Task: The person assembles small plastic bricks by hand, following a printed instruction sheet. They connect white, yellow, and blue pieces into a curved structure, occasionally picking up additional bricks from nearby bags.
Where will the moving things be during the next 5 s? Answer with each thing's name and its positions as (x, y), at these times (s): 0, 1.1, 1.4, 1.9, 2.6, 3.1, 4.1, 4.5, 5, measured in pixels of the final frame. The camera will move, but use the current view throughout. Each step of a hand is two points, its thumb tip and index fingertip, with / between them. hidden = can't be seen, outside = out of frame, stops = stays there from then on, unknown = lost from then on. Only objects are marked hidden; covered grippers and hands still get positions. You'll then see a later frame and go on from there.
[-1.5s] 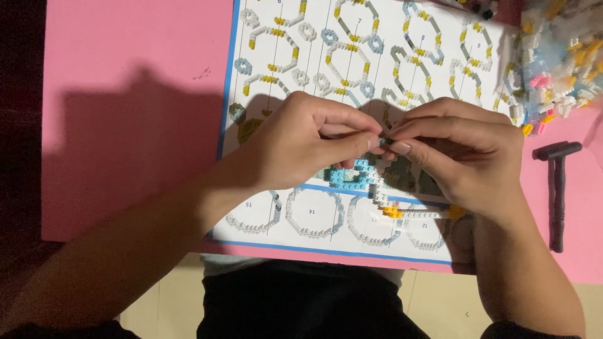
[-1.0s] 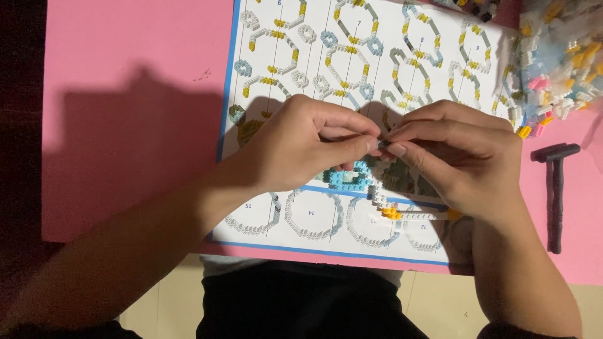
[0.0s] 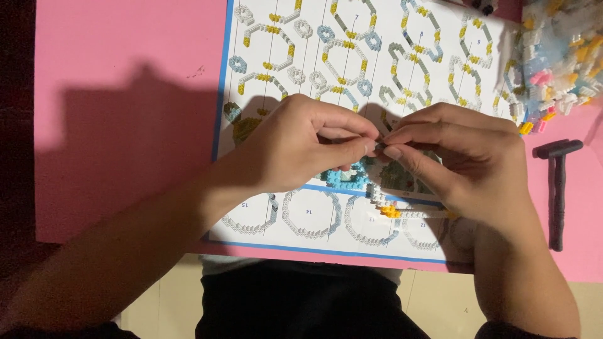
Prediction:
long gray brick strip: (378, 145) (378, 147) (383, 149) (380, 148) (379, 138) (380, 133) (383, 140) (389, 139) (384, 148)
tiny black brick: (383, 146) (387, 149) (391, 151) (386, 150) (398, 137) (400, 134) (402, 133) (405, 132) (403, 140)
left hand: (368, 147)/(379, 137) (369, 152)/(379, 137) (375, 155)/(387, 140) (374, 153)/(387, 137) (370, 141)/(383, 132) (370, 137)/(385, 128) (370, 141)/(387, 133) (375, 145)/(392, 132) (375, 150)/(390, 143)
right hand: (390, 150)/(388, 143) (395, 155)/(389, 150) (397, 161)/(399, 157) (390, 156)/(398, 153) (403, 144)/(406, 131) (401, 144)/(408, 135) (406, 132)/(409, 126) (412, 132)/(415, 123) (405, 141)/(414, 131)

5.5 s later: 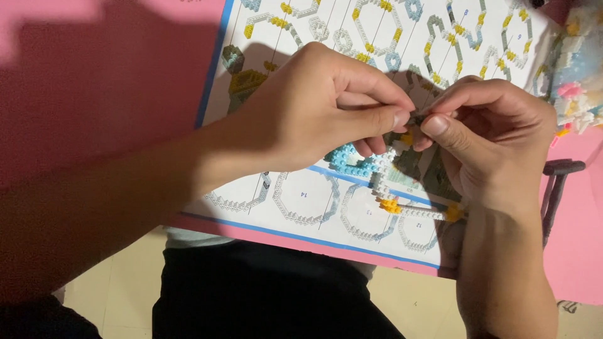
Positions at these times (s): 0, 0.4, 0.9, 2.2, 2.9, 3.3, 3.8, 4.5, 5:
long gray brick strip: (414, 119) (414, 118) (413, 117) (408, 118) (424, 126) (432, 119) (437, 116) (425, 77) (425, 110)
tiny black brick: (420, 120) (421, 119) (419, 117) (416, 114) (437, 128) (444, 117) (452, 114) hidden hidden
left hand: (405, 122)/(414, 120) (405, 123)/(415, 122) (404, 120)/(412, 119) (402, 120)/(411, 114) (414, 130)/(399, 114) (424, 123)/(408, 113) (424, 130)/(412, 114) (448, 105)/(422, 98) (439, 138)/(428, 113)
right hand: (423, 119)/(437, 111) (425, 118)/(437, 110) (423, 118)/(434, 111) (423, 112)/(437, 103) (413, 133)/(454, 111) (422, 135)/(442, 105) (428, 124)/(439, 112) (424, 127)/(475, 87) (444, 121)/(457, 107)

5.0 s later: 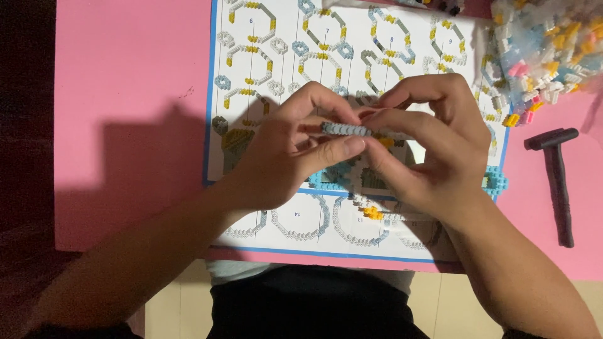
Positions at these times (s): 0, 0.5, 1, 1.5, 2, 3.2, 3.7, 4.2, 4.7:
long gray brick strip: (345, 129) (370, 116) (368, 125) (371, 130) stops
left hand: (360, 148)/(351, 130) (347, 123)/(359, 107) (349, 128)/(359, 113) (349, 134)/(358, 126) (349, 135)/(357, 125) (352, 137)/(356, 127) stops
right hand: (361, 134)/(369, 120) (394, 114)/(401, 110) (391, 123)/(401, 120) (393, 126)/(401, 121) (392, 130)/(403, 125) stops

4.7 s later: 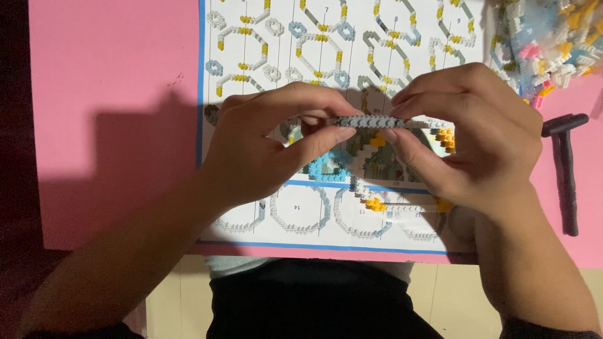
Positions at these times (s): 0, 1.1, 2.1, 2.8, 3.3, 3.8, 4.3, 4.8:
long gray brick strip: (368, 121) (370, 122) (352, 128) (358, 110) (374, 109) (400, 95) stops
left hand: (347, 129)/(352, 119) (345, 128)/(353, 117) (339, 133)/(333, 128) (366, 197)/(359, 213) (366, 312)/(350, 314) (405, 311)/(387, 305) (407, 307)/(396, 308) (416, 308)/(404, 303)
right hand: (389, 120)/(403, 114) (393, 116)/(414, 115) (372, 134)/(367, 120) (382, 118)/(385, 105) (398, 120)/(399, 96) outside/(532, 6) outside outside

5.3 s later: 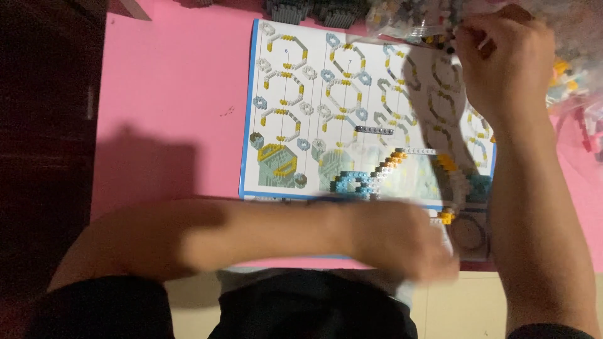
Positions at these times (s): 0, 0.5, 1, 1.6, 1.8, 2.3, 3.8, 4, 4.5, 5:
long gray brick strip: (375, 131) (368, 126) (361, 122) (374, 133) (371, 133) (375, 127) (371, 130) (372, 130) (371, 134) (372, 138)
tiny white brick: hidden (373, 124) (266, 12) (344, 127) (345, 125) (349, 124) (347, 126) (347, 127) (347, 128) (345, 131)
left hand: (437, 249)/(431, 262) (372, 135)/(386, 118) (272, 25)/(264, 9) (343, 137)/(347, 123) (345, 136)/(346, 125) (345, 136)/(350, 120) (347, 136)/(348, 127) (347, 136)/(347, 128) (347, 137)/(347, 131) (348, 140)/(348, 135)
right hand: (473, 39)/(482, 59) (379, 121)/(374, 125) (360, 127)/(360, 112) (370, 141)/(366, 130) (364, 141)/(357, 128) (368, 129)/(359, 119) (358, 135)/(354, 124) (357, 135)/(354, 124) (357, 138)/(353, 127) (356, 142)/(352, 129)

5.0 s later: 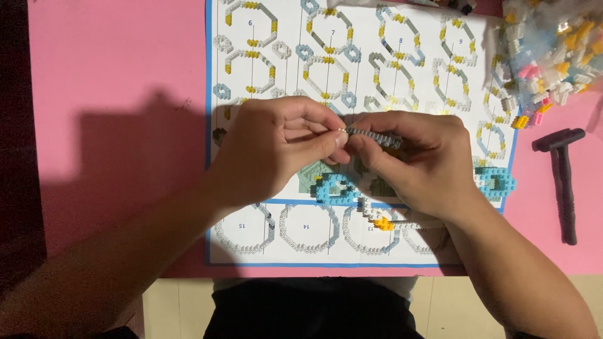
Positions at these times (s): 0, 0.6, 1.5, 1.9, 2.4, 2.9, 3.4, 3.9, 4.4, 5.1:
long gray brick strip: (373, 137) (373, 142) (373, 152) (371, 152) (371, 155) (371, 157) (380, 162) (375, 163) (396, 155) (336, 198)
tiny white brick: (341, 131) (343, 135) (342, 144) (341, 138) (342, 143) (342, 143) (351, 146) (348, 139) (363, 131) (337, 163)
left hand: (344, 142)/(344, 135) (346, 143)/(348, 147) (345, 158)/(349, 153) (341, 149)/(344, 148) (346, 159)/(343, 155) (344, 158)/(343, 155) (354, 161)/(354, 159) (352, 151)/(343, 146) (359, 147)/(370, 135) (342, 177)/(338, 173)
right hand: (354, 143)/(350, 126) (355, 146)/(351, 136) (360, 167)/(372, 145) (356, 162)/(370, 143) (359, 164)/(375, 146) (358, 166)/(370, 149) outside/(467, 26) outside outside (389, 158)/(394, 151)

